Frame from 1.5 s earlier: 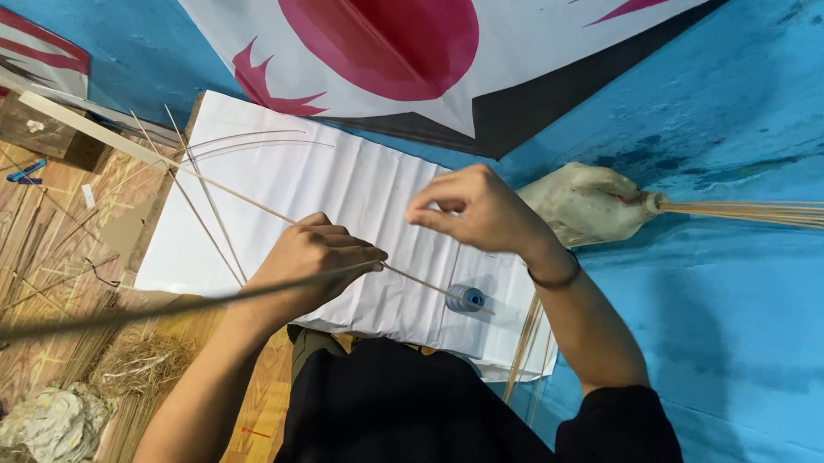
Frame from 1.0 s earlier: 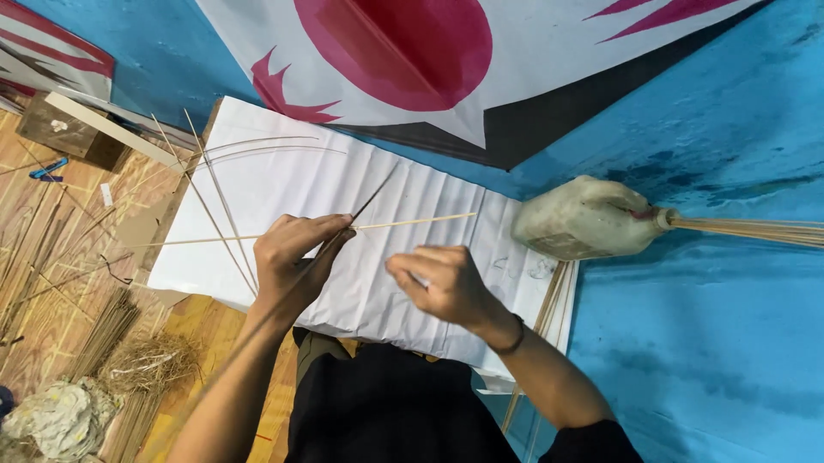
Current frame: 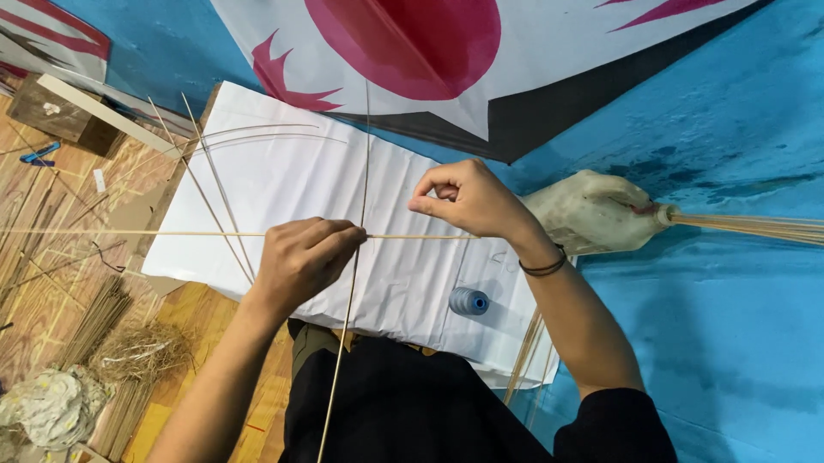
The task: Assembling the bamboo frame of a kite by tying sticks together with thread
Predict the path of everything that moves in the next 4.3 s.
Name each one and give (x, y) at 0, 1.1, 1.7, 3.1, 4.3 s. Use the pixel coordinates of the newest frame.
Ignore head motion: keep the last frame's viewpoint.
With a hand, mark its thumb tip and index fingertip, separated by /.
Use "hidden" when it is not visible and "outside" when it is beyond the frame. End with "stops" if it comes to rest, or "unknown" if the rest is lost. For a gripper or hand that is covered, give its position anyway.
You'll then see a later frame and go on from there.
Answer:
crossed bamboo stick kite frame: (362, 237) (366, 243) (335, 280) (403, 267) (405, 261)
left hand: (352, 229)/(360, 235) (357, 237)/(368, 248) (268, 254)/(285, 248) (409, 276)/(396, 277) (405, 262)/(404, 268)
right hand: (414, 206)/(415, 207) (395, 234)/(385, 241) (345, 287)/(339, 285) (415, 262)/(415, 263) (419, 250)/(419, 248)

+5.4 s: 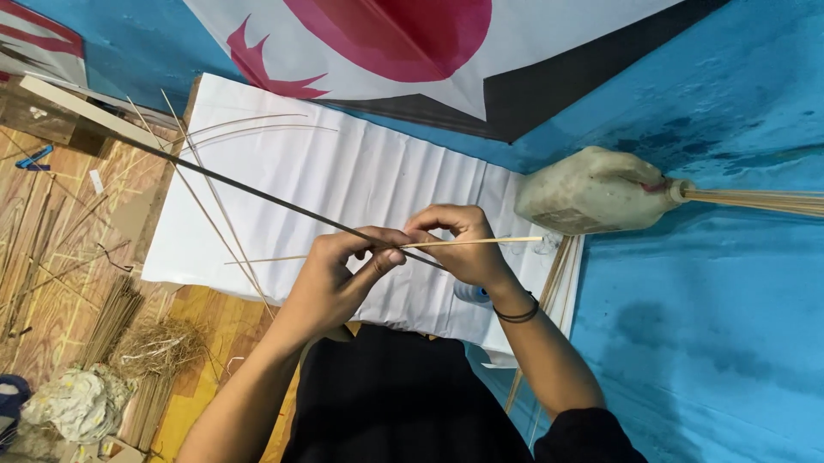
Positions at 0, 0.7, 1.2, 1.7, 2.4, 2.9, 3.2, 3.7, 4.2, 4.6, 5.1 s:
crossed bamboo stick kite frame: (394, 247) (382, 228) (374, 224) (364, 221) (303, 228) (266, 254) (220, 242) (356, 245) (366, 257) (361, 254) (361, 244)
thin thread strand: hidden hidden hidden hidden hidden (407, 239) (350, 239) hidden hidden hidden hidden
left hand: (399, 254)/(412, 247) (386, 232)/(373, 210) (374, 231)/(371, 224) (362, 229)/(360, 226) (310, 236)/(295, 236) (271, 259)/(257, 256) (218, 251)/(199, 246) (353, 250)/(345, 247) (355, 262)/(350, 261) (356, 256)/(351, 262) (354, 250)/(347, 253)
right hand: (406, 234)/(406, 236) (426, 253)/(428, 249) (402, 267)/(385, 260) (410, 286)/(379, 258) (443, 256)/(436, 237) (449, 240)/(453, 239) (448, 255)/(455, 251) (377, 251)/(359, 217) (377, 239)/(378, 243) (370, 243)/(370, 241) (366, 244)/(369, 242)

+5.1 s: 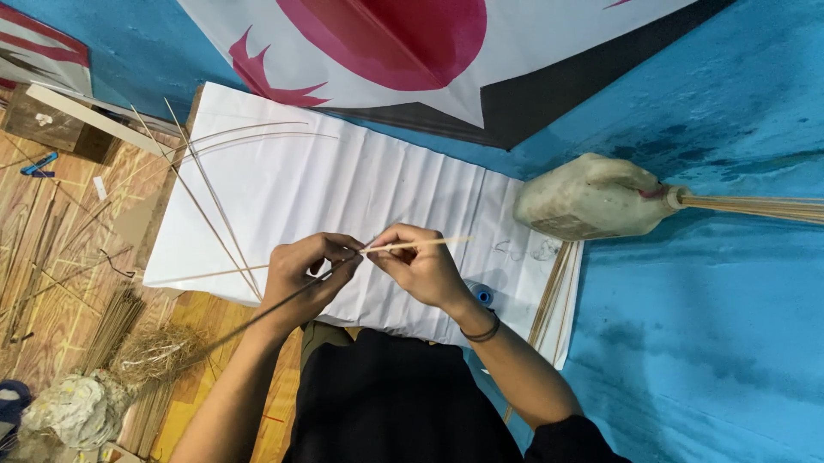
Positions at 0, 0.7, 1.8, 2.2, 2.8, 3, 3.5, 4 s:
crossed bamboo stick kite frame: (362, 252) (345, 246) (249, 251) (363, 255) (385, 266) (389, 267) (382, 254) (359, 248)
left hand: (355, 258)/(348, 261) (345, 250)/(340, 259) (241, 256)/(223, 259) (358, 263)/(351, 266) (381, 266)/(374, 276) (384, 272)/(378, 279) (381, 258)/(373, 273) (360, 255)/(355, 267)
right hand: (367, 251)/(370, 250) (391, 271)/(386, 271) (477, 252)/(484, 252) (401, 263)/(395, 235) (384, 259)/(387, 258) (384, 259)/(389, 256) (389, 257)/(390, 261) (392, 278)/(397, 283)

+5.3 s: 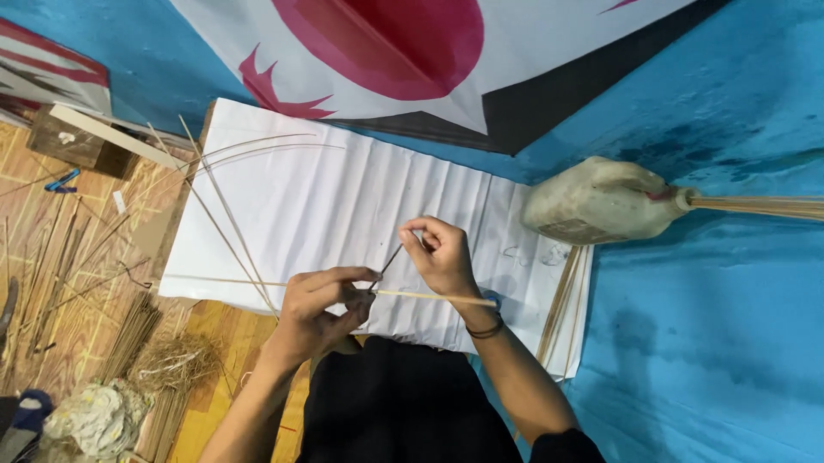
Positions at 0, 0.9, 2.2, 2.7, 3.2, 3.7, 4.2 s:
crossed bamboo stick kite frame: (372, 291) (353, 263) (354, 260) (241, 246) (279, 239) (339, 237) (340, 237)
left hand: (375, 297)/(361, 311) (358, 262)/(345, 269) (354, 256)/(343, 275) (233, 240)/(218, 255) (285, 246)/(268, 241) (338, 243)/(327, 240) (339, 244)/(330, 243)
right hand: (401, 236)/(399, 234) (402, 281)/(391, 271) (373, 275)/(374, 290) (422, 282)/(426, 296) (512, 247)/(510, 227) (368, 240)/(371, 220) (342, 238)/(340, 235)

